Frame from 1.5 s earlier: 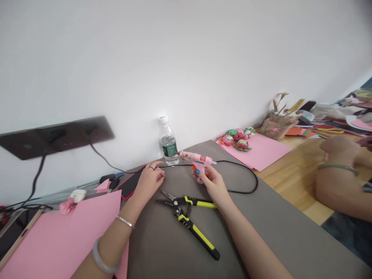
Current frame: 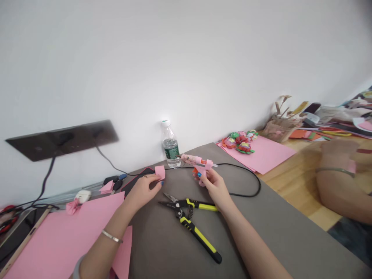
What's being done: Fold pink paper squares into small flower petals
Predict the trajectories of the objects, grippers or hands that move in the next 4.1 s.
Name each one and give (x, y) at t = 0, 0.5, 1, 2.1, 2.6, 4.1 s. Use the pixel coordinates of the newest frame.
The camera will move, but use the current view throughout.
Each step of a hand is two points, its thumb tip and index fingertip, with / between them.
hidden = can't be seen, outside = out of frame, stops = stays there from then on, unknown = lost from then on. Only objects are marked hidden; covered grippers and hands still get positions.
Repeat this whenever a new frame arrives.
small pink paper square: (160, 172) (155, 181) (160, 176) (159, 176) (159, 180) (162, 183)
left hand: (157, 183)/(162, 178) (153, 186)/(153, 190) (162, 183)/(168, 181) (162, 182)/(166, 182) (161, 181)/(165, 179) (157, 185)/(162, 188)

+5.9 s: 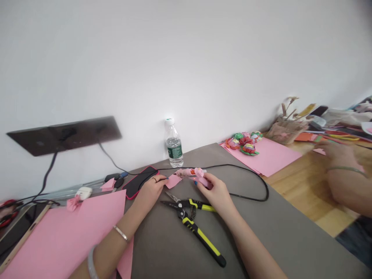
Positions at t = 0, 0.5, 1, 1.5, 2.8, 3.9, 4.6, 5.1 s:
folded pointed pink paper: (127, 260) (127, 260) (121, 258) (115, 262) (117, 225) (137, 191) (121, 189) (123, 195)
left hand: (162, 183)/(170, 181) (156, 184)/(168, 178) (118, 246)/(127, 227) (120, 244)/(120, 235) (128, 198)/(125, 206) (131, 199)/(131, 203) (105, 199)/(113, 196) (116, 202)/(122, 200)
right hand: (199, 182)/(197, 178) (199, 186)/(198, 181) (211, 189)/(216, 181) (150, 226)/(150, 236) (130, 196)/(132, 200) (140, 185)/(144, 192) (138, 194)/(139, 175) (133, 199)/(125, 201)

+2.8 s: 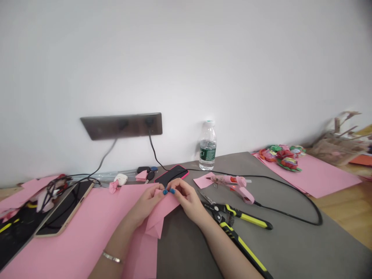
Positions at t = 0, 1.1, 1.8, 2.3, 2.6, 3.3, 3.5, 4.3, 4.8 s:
folded pointed pink paper: (162, 212) (177, 184) (162, 179) (168, 185) (168, 187) (168, 187) (172, 203) (166, 186) (174, 199)
left hand: (168, 189)/(162, 196) (171, 191)/(167, 195) (146, 186)/(149, 185) (159, 190)/(165, 189) (161, 193)/(167, 197) (148, 185)/(147, 186) (162, 192)/(162, 198) (158, 184)/(158, 190) (154, 193)/(162, 192)
right hand: (172, 187)/(172, 192) (180, 179)/(179, 186) (177, 187)/(179, 169) (173, 190)/(167, 191) (172, 191)/(170, 197) (177, 187)/(176, 180) (171, 190)/(172, 196) (175, 189)/(170, 178) (180, 185)/(176, 186)

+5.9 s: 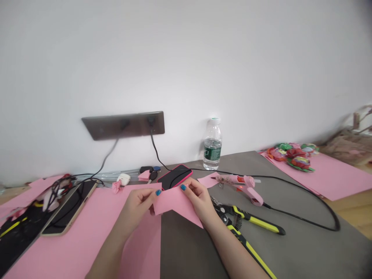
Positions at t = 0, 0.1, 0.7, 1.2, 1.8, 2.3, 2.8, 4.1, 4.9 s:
folded pointed pink paper: (174, 201) (174, 202) (174, 216) (170, 214) (171, 203) (175, 199) (181, 213) (172, 233) (175, 231)
left hand: (160, 190)/(154, 210) (158, 190)/(153, 207) (164, 203)/(162, 208) (160, 199)/(157, 209) (153, 193)/(150, 202) (160, 197)/(165, 187) (160, 198)/(158, 204) (168, 199)/(164, 196) (164, 206)/(163, 220)
right hand: (182, 185)/(183, 192) (183, 184)/(182, 191) (172, 196)/(175, 201) (171, 200)/(176, 203) (180, 187)/(184, 196) (182, 185)/(186, 194) (180, 187)/(173, 193) (173, 209)/(176, 210) (182, 196)/(175, 207)

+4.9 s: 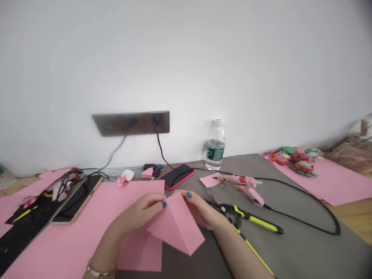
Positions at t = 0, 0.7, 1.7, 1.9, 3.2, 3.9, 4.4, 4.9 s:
folded pointed pink paper: (177, 225) (178, 235) (174, 214) (176, 218) (167, 207) (170, 186) (176, 214) (176, 224)
left hand: (167, 201)/(166, 214) (175, 207)/(164, 220) (169, 192)/(156, 200) (169, 194)/(161, 203) (168, 194)/(173, 195) (155, 184)/(157, 188) (172, 197)/(171, 203) (171, 200)/(164, 206)
right hand: (185, 192)/(177, 202) (172, 205)/(178, 212) (176, 192)/(177, 199) (173, 194)/(178, 203) (179, 190)/(177, 188) (188, 185)/(190, 189) (180, 188)/(183, 195) (177, 190)/(180, 200)

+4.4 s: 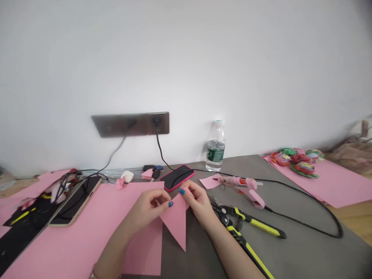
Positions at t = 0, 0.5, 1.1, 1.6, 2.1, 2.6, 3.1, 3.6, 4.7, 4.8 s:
folded pointed pink paper: (176, 216) (176, 226) (179, 197) (177, 203) (168, 196) (169, 201) (168, 200) (167, 213) (161, 199) (163, 199)
left hand: (171, 199)/(170, 205) (170, 202)/(164, 208) (155, 189)/(155, 202) (175, 195)/(181, 193) (166, 188)/(162, 176) (168, 193)/(157, 170) (163, 191)/(166, 188) (168, 197)/(169, 200) (157, 191)/(158, 196) (158, 191)/(158, 193)
right hand: (180, 189)/(182, 197) (177, 192)/(180, 202) (200, 177)/(200, 185) (192, 183)/(187, 188) (171, 201)/(174, 197) (180, 187)/(181, 191) (183, 185)/(183, 187) (180, 193)/(178, 196) (183, 186)/(187, 188) (186, 184)/(186, 187)

